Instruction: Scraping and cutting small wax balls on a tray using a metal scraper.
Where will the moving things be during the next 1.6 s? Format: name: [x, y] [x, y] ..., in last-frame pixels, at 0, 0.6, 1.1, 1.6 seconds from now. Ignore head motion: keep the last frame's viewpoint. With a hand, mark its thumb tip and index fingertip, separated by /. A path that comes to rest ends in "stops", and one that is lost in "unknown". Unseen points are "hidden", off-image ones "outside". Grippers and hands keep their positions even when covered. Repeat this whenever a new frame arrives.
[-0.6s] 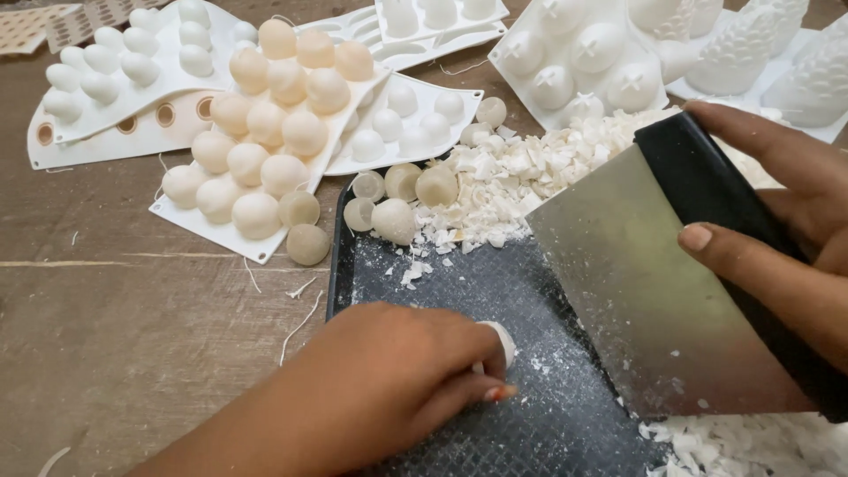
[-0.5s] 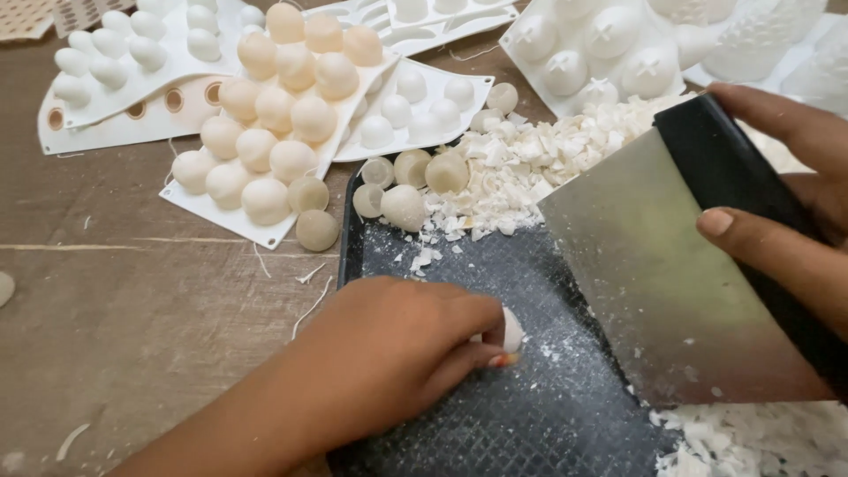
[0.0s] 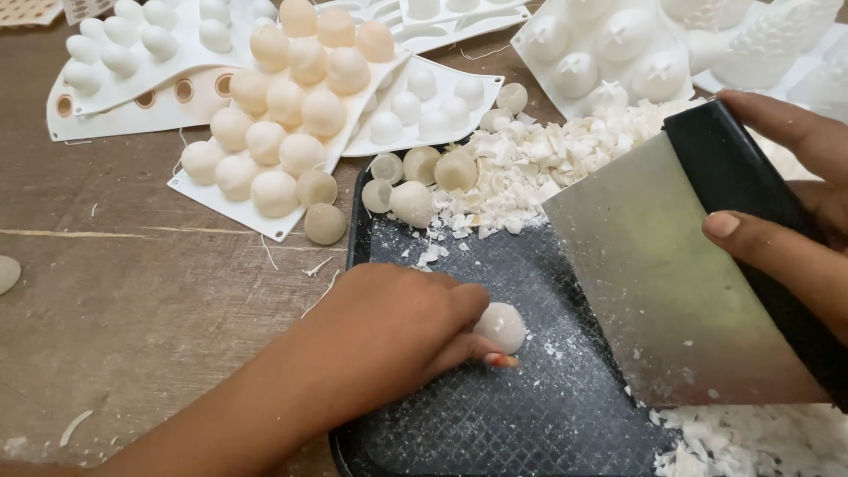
small white wax ball: [500, 327] [527, 331] stops
left hand: [501, 355]/[458, 329] [521, 344]/[484, 333] [524, 345]/[486, 333] [511, 343]/[485, 333]

